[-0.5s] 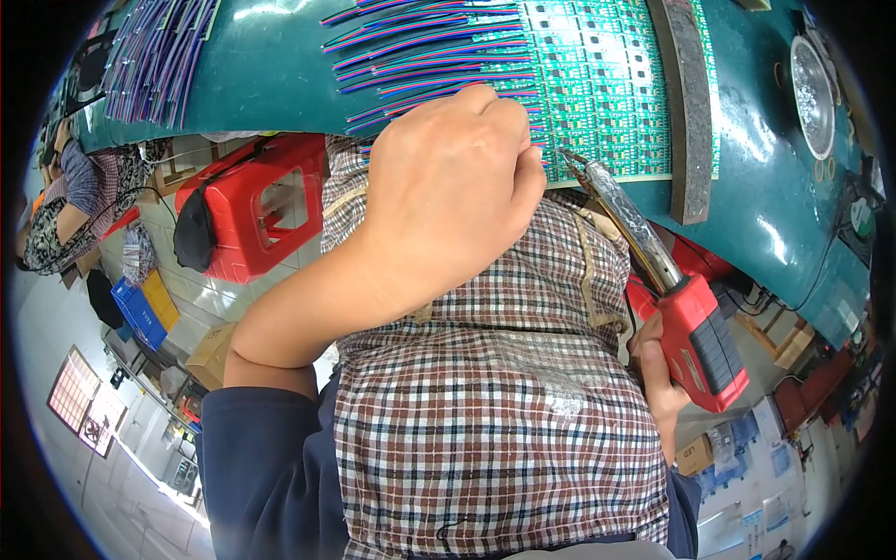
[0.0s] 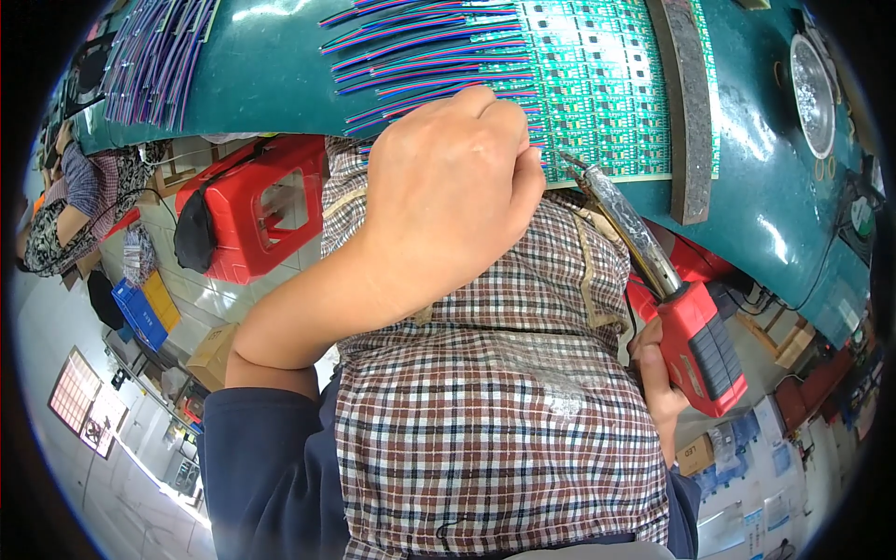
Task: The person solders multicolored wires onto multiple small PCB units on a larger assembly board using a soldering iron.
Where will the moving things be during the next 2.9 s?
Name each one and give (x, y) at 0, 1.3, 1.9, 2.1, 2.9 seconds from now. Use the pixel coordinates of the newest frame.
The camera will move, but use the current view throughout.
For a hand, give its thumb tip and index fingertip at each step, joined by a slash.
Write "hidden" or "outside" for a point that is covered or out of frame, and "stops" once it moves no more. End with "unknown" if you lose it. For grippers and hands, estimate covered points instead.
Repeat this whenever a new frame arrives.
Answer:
red soldering gun: (675, 301) (667, 303) (683, 306) (690, 301) (694, 302)
left hand: (526, 150)/(500, 157) (529, 152)/(503, 157) (532, 154)/(503, 159) (528, 141)/(501, 141) outside

